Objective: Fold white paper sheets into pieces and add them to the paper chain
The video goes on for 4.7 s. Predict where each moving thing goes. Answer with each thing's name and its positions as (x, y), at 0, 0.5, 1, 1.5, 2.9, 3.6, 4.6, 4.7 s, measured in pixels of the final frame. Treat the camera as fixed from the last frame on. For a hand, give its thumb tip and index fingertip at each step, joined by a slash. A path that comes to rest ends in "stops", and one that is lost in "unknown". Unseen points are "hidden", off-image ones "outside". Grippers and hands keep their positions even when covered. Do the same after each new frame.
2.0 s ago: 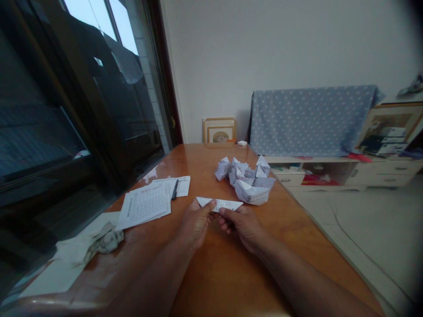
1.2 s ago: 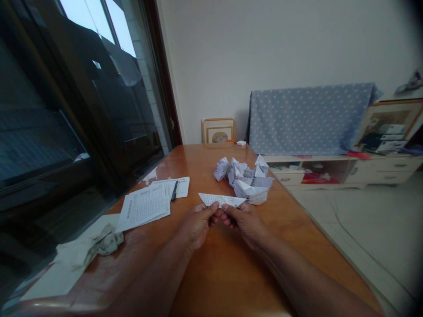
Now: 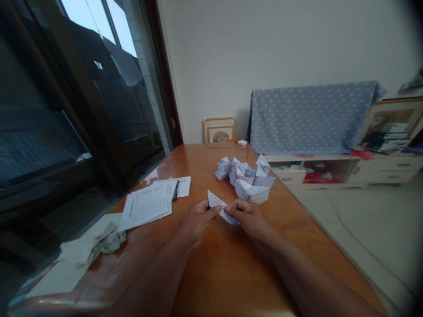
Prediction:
left hand: (223, 207)/(224, 207) (220, 204)/(221, 204) (216, 202)/(216, 205) (213, 202)/(211, 206) (204, 192)/(213, 205) (223, 204)/(220, 214) (215, 200)/(211, 213) (215, 200)/(211, 213)
right hand: (227, 208)/(230, 215) (225, 208)/(229, 216) (224, 210)/(228, 217) (224, 213)/(228, 220) (226, 208)/(228, 215) (223, 212)/(227, 219) (223, 220)/(228, 230) (223, 220)/(229, 231)

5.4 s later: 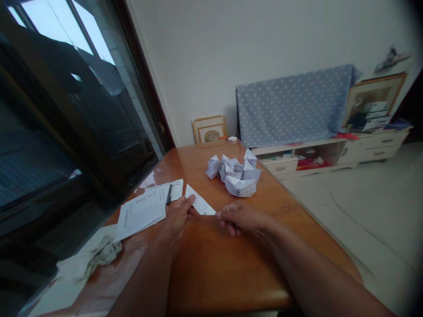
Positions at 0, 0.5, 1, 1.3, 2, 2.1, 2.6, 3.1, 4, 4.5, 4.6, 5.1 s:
folded white paper triangle: (199, 203) (213, 209) (214, 203) (213, 201) (215, 203) (216, 203) (214, 201) (211, 198) (217, 208) (218, 207) (218, 206) (211, 205)
left hand: (195, 196)/(193, 207) (207, 204)/(210, 213) (207, 202)/(212, 206) (211, 205)/(213, 204) (212, 205)/(212, 207) (211, 205)/(212, 208) (210, 207)/(209, 208) (209, 205)/(208, 208) (209, 206)/(213, 210) (213, 211)/(217, 212) (213, 211)/(217, 213) (207, 211)/(209, 211)
right hand: (217, 214)/(223, 225) (217, 205)/(220, 212) (221, 205)/(221, 210) (220, 207)/(220, 209) (221, 208)/(226, 214) (221, 207)/(226, 214) (222, 204)/(222, 199) (219, 209)/(216, 203) (221, 209)/(216, 216) (220, 213)/(219, 216) (220, 214)/(219, 215) (215, 214)/(215, 209)

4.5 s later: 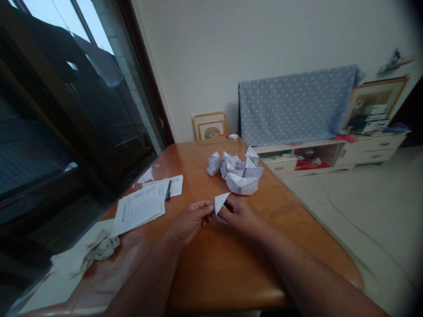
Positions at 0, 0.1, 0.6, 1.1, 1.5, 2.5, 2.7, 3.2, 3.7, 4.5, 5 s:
folded white paper triangle: (219, 203) (220, 203) (212, 201) (208, 197) (217, 176) (236, 173) (236, 173) (237, 173) (235, 176) hidden hidden
left hand: (214, 207)/(218, 209) (214, 208)/(218, 209) (209, 208)/(210, 208) (206, 205)/(207, 204) (206, 202)/(210, 201) (207, 201)/(210, 202) (207, 202)/(210, 202) (207, 201)/(210, 203) (207, 202)/(211, 203) (207, 201)/(211, 204) (203, 198)/(203, 203)
right hand: (221, 210)/(220, 213) (221, 211)/(220, 212) (217, 210)/(216, 205) (215, 206)/(215, 204) (229, 187)/(224, 185) (245, 174)/(243, 174) (246, 175)/(245, 176) (246, 175)/(247, 177) (243, 180)/(246, 181) (249, 166)/(250, 169) (218, 210)/(226, 217)

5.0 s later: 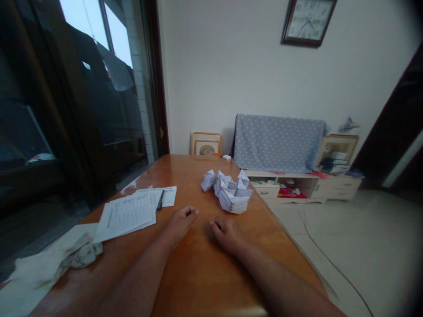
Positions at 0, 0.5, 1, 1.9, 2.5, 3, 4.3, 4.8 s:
white printed paper sheet: (127, 216) (127, 216) (132, 214) (133, 215) (141, 199) (192, 223) (211, 243) (220, 241)
left hand: (200, 211)/(199, 216) (162, 210)/(156, 206) (156, 219)/(148, 217) (148, 223)/(146, 226) (132, 211)/(132, 208) (168, 219)/(169, 229) (197, 219)/(203, 215) (213, 223)/(213, 219)
right hand: (212, 224)/(218, 232) (214, 226)/(221, 235) (214, 228)/(219, 236) (214, 229)/(218, 236) (214, 229)/(218, 234) (226, 211)/(226, 220) (223, 221)/(218, 219) (224, 217)/(221, 220)

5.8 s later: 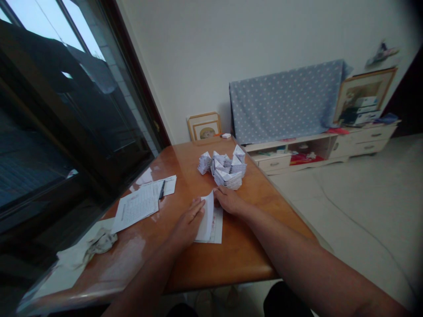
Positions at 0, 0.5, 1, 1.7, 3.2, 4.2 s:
white printed paper sheet: (208, 219) (211, 220) (213, 221) (215, 219) stops
right hand: (215, 189)/(215, 199) (216, 188)/(216, 194) (227, 192)/(225, 189) (225, 195)/(223, 192) (226, 198)/(224, 197) (221, 202)/(223, 200)

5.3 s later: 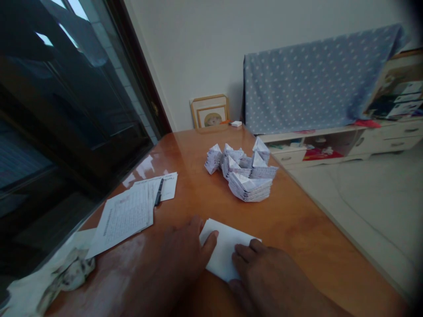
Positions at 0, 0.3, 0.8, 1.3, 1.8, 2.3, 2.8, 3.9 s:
left hand: (213, 232)/(204, 231) (210, 234)/(205, 231) (211, 235)/(203, 232) (219, 246)/(230, 238) (220, 248)/(232, 239) (219, 248)/(231, 236) (220, 247)/(230, 235) (222, 260)/(228, 234)
right hand: (237, 281)/(238, 275) (234, 287)/(236, 264) (232, 292)/(238, 265) (238, 280)/(236, 263) (234, 280)/(236, 264) (236, 277)/(234, 260) (239, 280)/(235, 259) (230, 304)/(238, 268)

